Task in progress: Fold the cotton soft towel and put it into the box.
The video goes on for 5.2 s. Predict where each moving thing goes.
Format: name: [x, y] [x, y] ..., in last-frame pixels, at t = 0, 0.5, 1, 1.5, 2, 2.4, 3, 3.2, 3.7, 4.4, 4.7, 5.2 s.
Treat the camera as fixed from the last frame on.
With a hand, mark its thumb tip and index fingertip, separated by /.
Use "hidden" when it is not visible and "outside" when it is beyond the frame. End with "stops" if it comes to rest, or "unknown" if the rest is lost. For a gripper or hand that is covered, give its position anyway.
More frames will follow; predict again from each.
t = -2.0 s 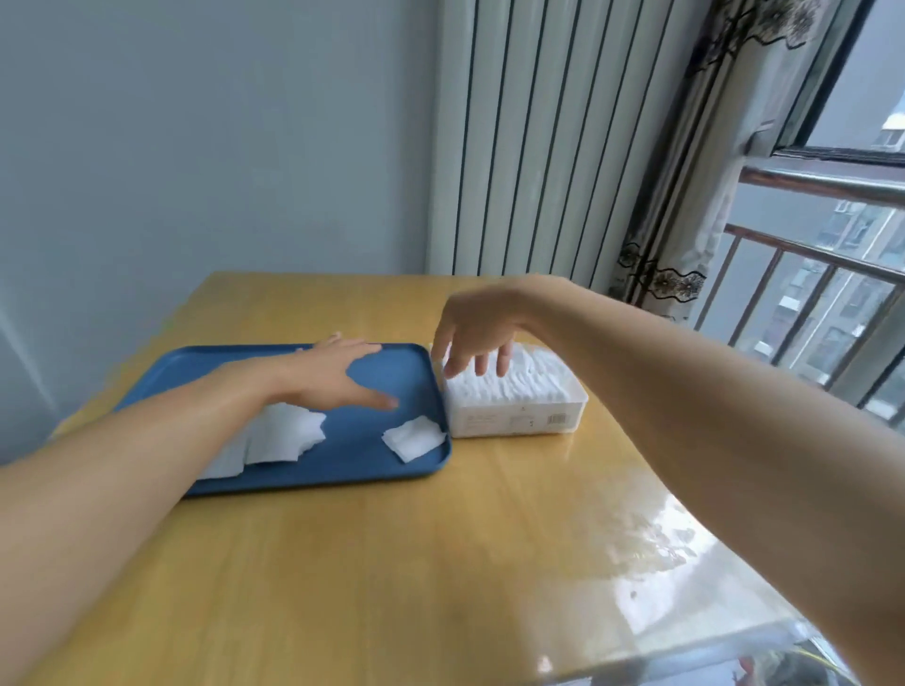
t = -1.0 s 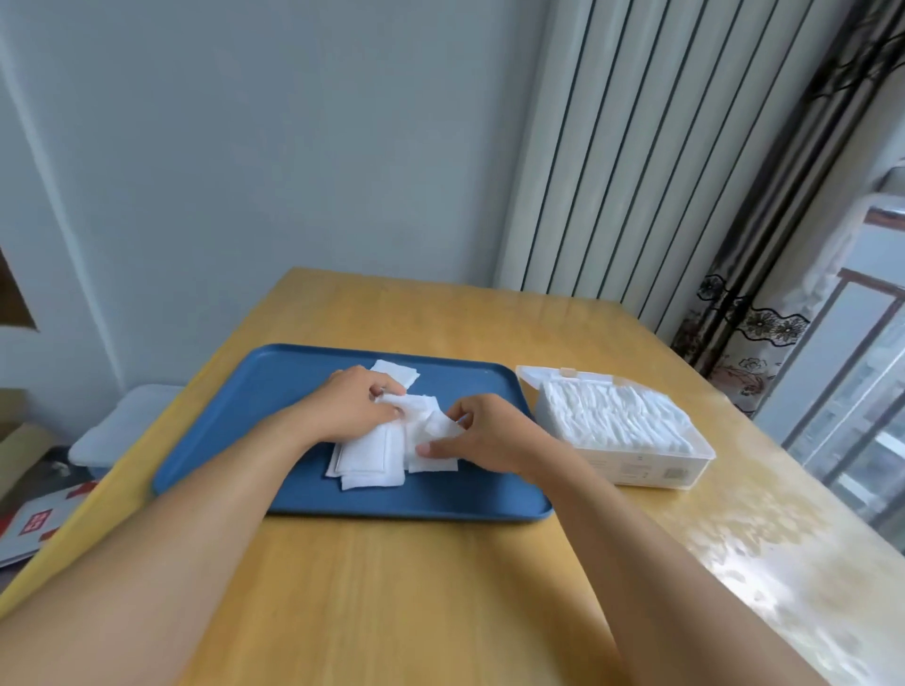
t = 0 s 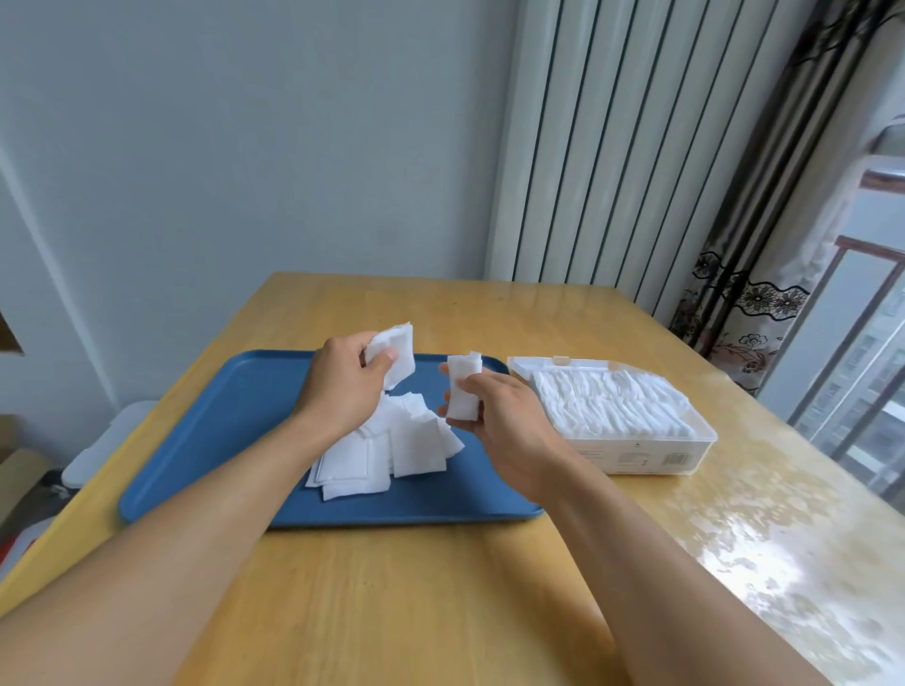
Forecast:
white cotton pad stack: [393, 354] [429, 373] [420, 365] [451, 378] [445, 387] [442, 387] [450, 383] [429, 370] [354, 408] [395, 402] [399, 402] [323, 385]
left hand: [386, 350]/[379, 376] [433, 349]/[448, 370] [423, 357]/[438, 373] [429, 348]/[470, 372] [432, 369]/[462, 376] [429, 364]/[454, 374] [446, 399]/[455, 402] [442, 375]/[450, 372] [361, 379]/[379, 384] [389, 371]/[422, 386] [411, 392]/[428, 393] [331, 376]/[337, 374]
right hand: [465, 383]/[440, 377] [433, 397]/[461, 366] [467, 371]/[465, 369] [447, 376]/[468, 357] [444, 388]/[464, 375] [453, 373]/[457, 377] [457, 361]/[454, 369] [464, 365]/[447, 365] [408, 458]/[430, 428] [405, 401]/[414, 402] [412, 396]/[425, 393] [405, 421]/[398, 400]

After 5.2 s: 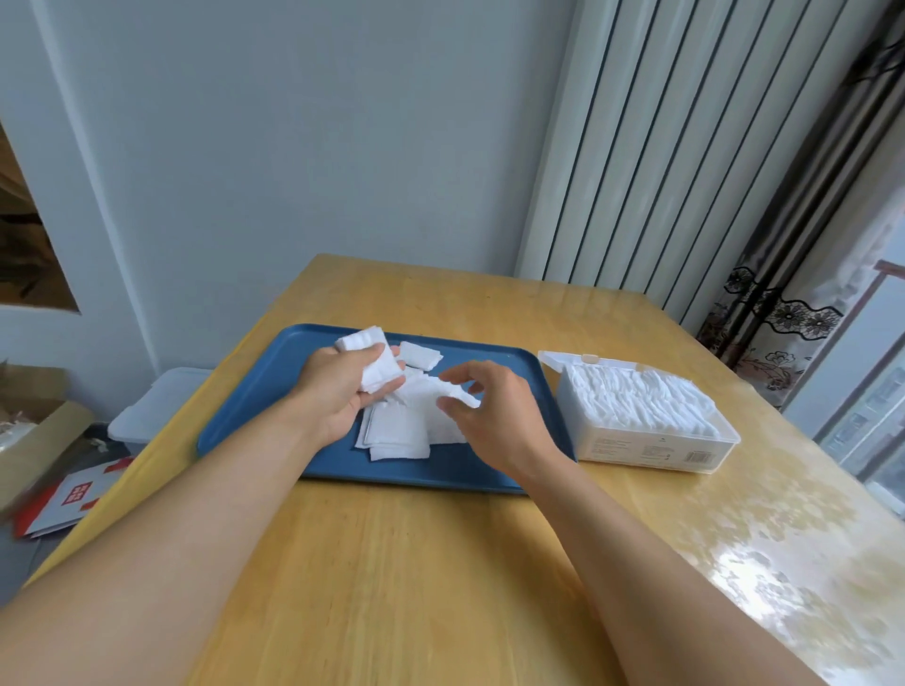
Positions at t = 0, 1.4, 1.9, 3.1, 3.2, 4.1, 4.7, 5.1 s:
white cotton pad stack: [372, 358] [451, 390] [490, 371] [719, 405] [720, 407] [682, 400] [659, 395] [661, 394]
left hand: [380, 349]/[385, 349] [440, 351]/[468, 379] [487, 393]/[489, 336] [700, 405]/[672, 396] [705, 412]/[673, 396] [695, 421]/[653, 397] [708, 427]/[668, 375] [713, 422]/[651, 355]
right hand: [446, 396]/[440, 377] [460, 368]/[471, 364] [485, 350]/[512, 361] [717, 402]/[733, 406] [719, 406]/[736, 410] [716, 385]/[722, 383] [679, 415]/[677, 417] [681, 379]/[672, 390]

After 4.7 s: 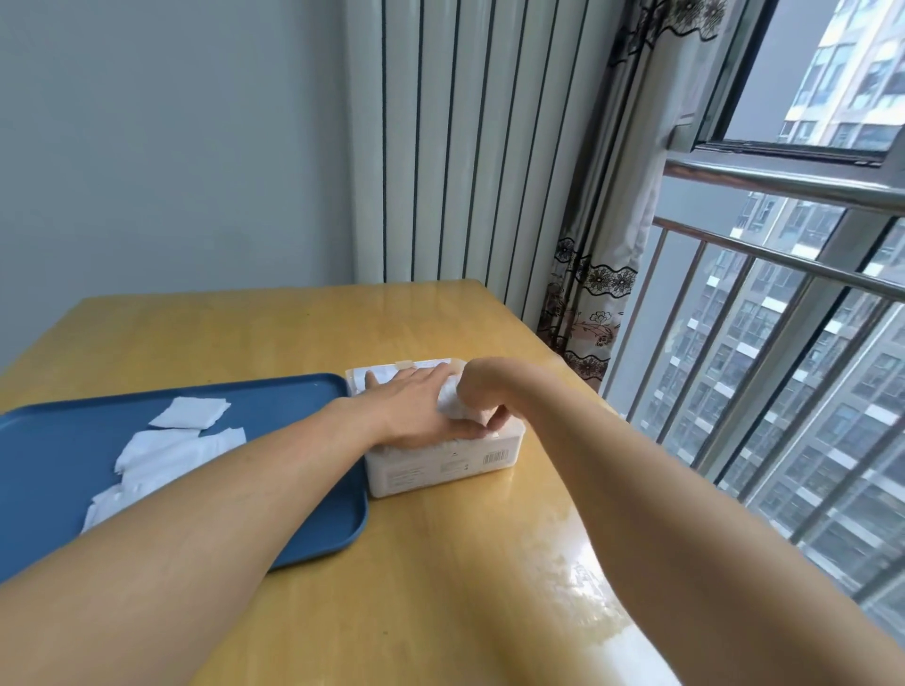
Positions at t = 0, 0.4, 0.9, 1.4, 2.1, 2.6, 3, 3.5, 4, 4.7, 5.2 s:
white cotton pad stack: hidden hidden [251, 476] [248, 481] [274, 394] [261, 404] [258, 409] [255, 421] [249, 449] [268, 421] [253, 432]
left hand: [491, 428]/[466, 376] [493, 423]/[449, 358] [270, 369]/[284, 342] [201, 442]/[207, 418] [231, 397]/[250, 396] [219, 400]/[232, 394] [213, 397]/[228, 398] [218, 413]/[239, 411] [244, 429]/[263, 434] [249, 433]/[262, 414] [231, 432]/[229, 387]
right hand: [478, 415]/[478, 417] [478, 377]/[475, 389] [394, 300]/[403, 312] [218, 495]/[264, 466] [259, 394]/[288, 398] [235, 426]/[258, 428] [247, 425]/[269, 425] [252, 422]/[252, 401] [230, 453]/[246, 442] [257, 412]/[263, 397] [228, 421]/[252, 426]

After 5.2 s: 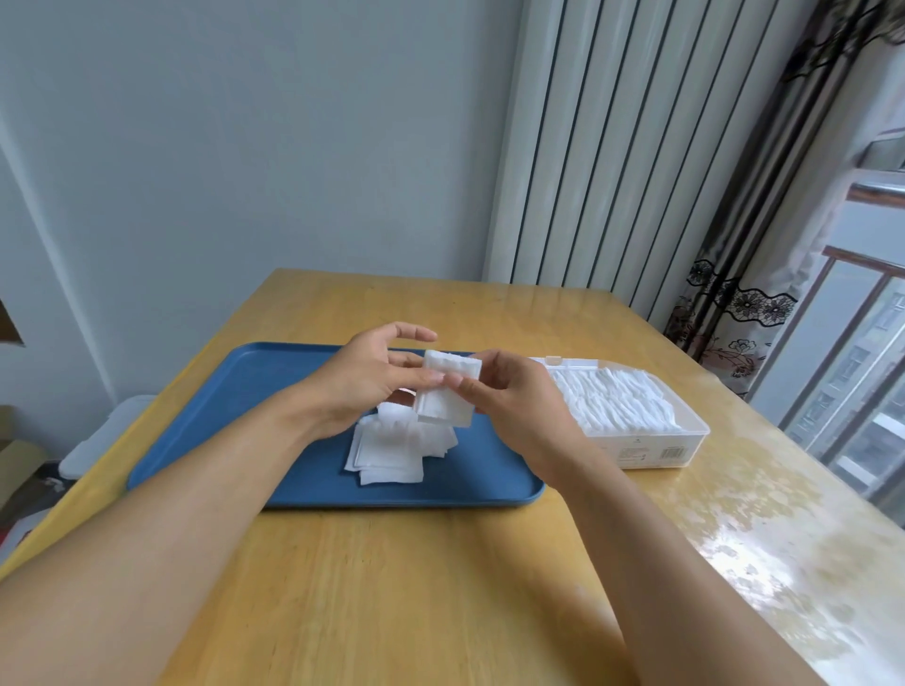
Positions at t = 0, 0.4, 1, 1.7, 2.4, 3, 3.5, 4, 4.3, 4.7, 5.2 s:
white cotton pad stack: [447, 388] [434, 410] [397, 443] [429, 380] [447, 374] [442, 385] [468, 383] [708, 362] [718, 385] [679, 404] hidden
left hand: [446, 379]/[438, 343] [394, 457]/[370, 430] [359, 437]/[356, 428] [414, 367]/[433, 386] [428, 352]/[453, 367] [423, 363]/[449, 378] [462, 413]/[457, 321] [707, 466]/[688, 403] [674, 488]/[667, 426] [647, 480]/[646, 415] [648, 480]/[653, 409]
right hand: [447, 369]/[457, 379] [432, 391]/[445, 406] [394, 434]/[403, 413] [436, 385]/[441, 369] [455, 375]/[464, 354] [451, 389]/[462, 377] [467, 373]/[476, 382] [712, 363]/[698, 366] [714, 386]/[717, 392] [692, 412]/[698, 395] [673, 410]/[675, 403]

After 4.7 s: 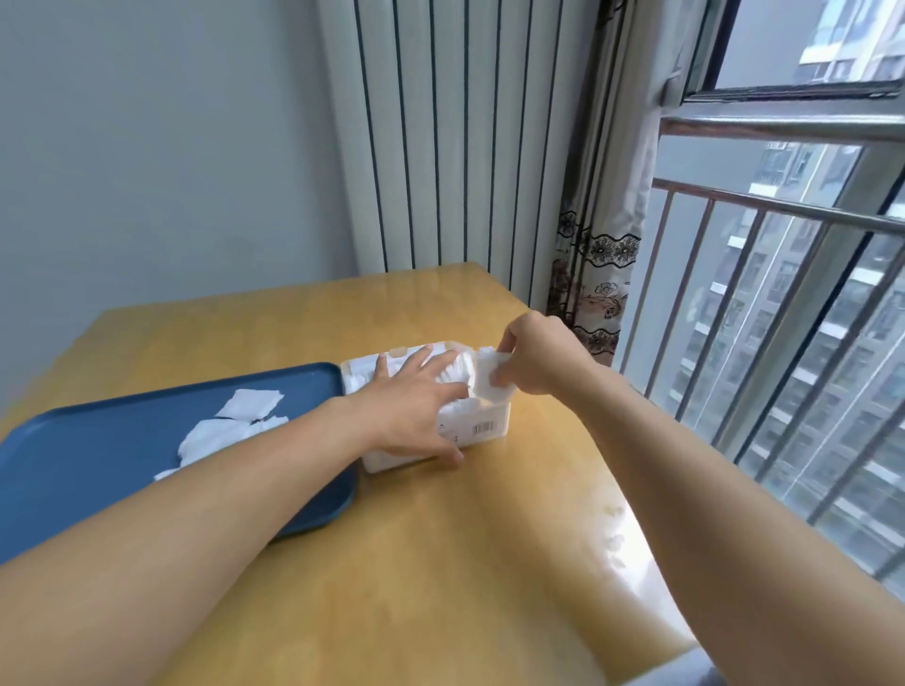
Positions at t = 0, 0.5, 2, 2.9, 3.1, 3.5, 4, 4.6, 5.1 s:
white cotton pad stack: hidden hidden hidden [229, 429] [210, 400] [238, 389] [250, 388] [185, 399] [224, 391]
white cotton pad: [198, 518] [198, 518] [198, 518] [198, 518] [198, 518] [198, 518] [198, 518] [205, 516] [222, 392]
left hand: [464, 458]/[469, 391] [465, 457]/[473, 385] [323, 359]/[332, 331] [227, 428]/[229, 444] [192, 391]/[205, 413] [217, 383]/[244, 384] [243, 375]/[261, 380] [176, 394]/[200, 394] [206, 414]/[242, 386]
right hand: [501, 381]/[506, 363] [484, 384]/[485, 377] [388, 296]/[361, 290] [259, 429]/[266, 434] [274, 398]/[276, 404] [244, 389]/[257, 386] [249, 384]/[263, 387] [202, 521]/[252, 491] [229, 408]/[242, 405]

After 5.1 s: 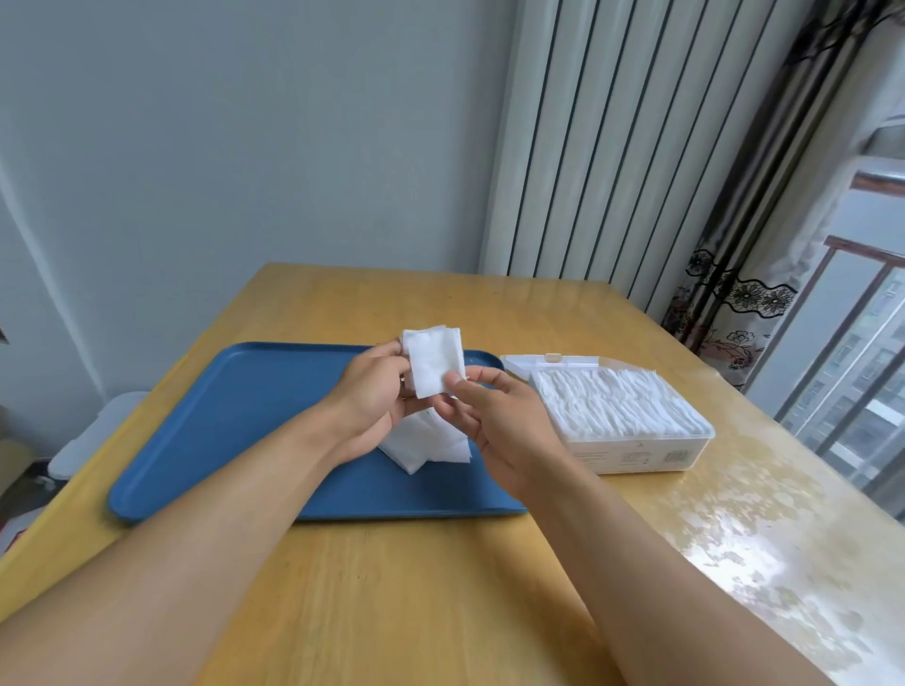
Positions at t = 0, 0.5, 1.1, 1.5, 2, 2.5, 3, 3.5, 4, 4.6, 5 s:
white cotton pad stack: [433, 361] [402, 345] [379, 365] [426, 368] [443, 359] [587, 302] [712, 353] [657, 385] hidden hidden hidden
left hand: [408, 378]/[438, 359] [404, 336]/[420, 337] [382, 356]/[391, 357] [406, 379]/[437, 356] [439, 347]/[458, 357] [562, 326]/[561, 306] [690, 399]/[653, 396] [675, 419]/[622, 385] [685, 425]/[632, 400] [686, 410]/[662, 350] [675, 389]/[660, 341]
right hand: [445, 378]/[451, 378] [442, 397]/[448, 391] [414, 419]/[417, 425] [435, 375]/[439, 379] [451, 353]/[459, 368] [599, 272]/[579, 285] [703, 352]/[689, 356] [656, 390]/[666, 375] [654, 400]/[658, 388] [681, 348]/[668, 351] [697, 298]/[679, 307]

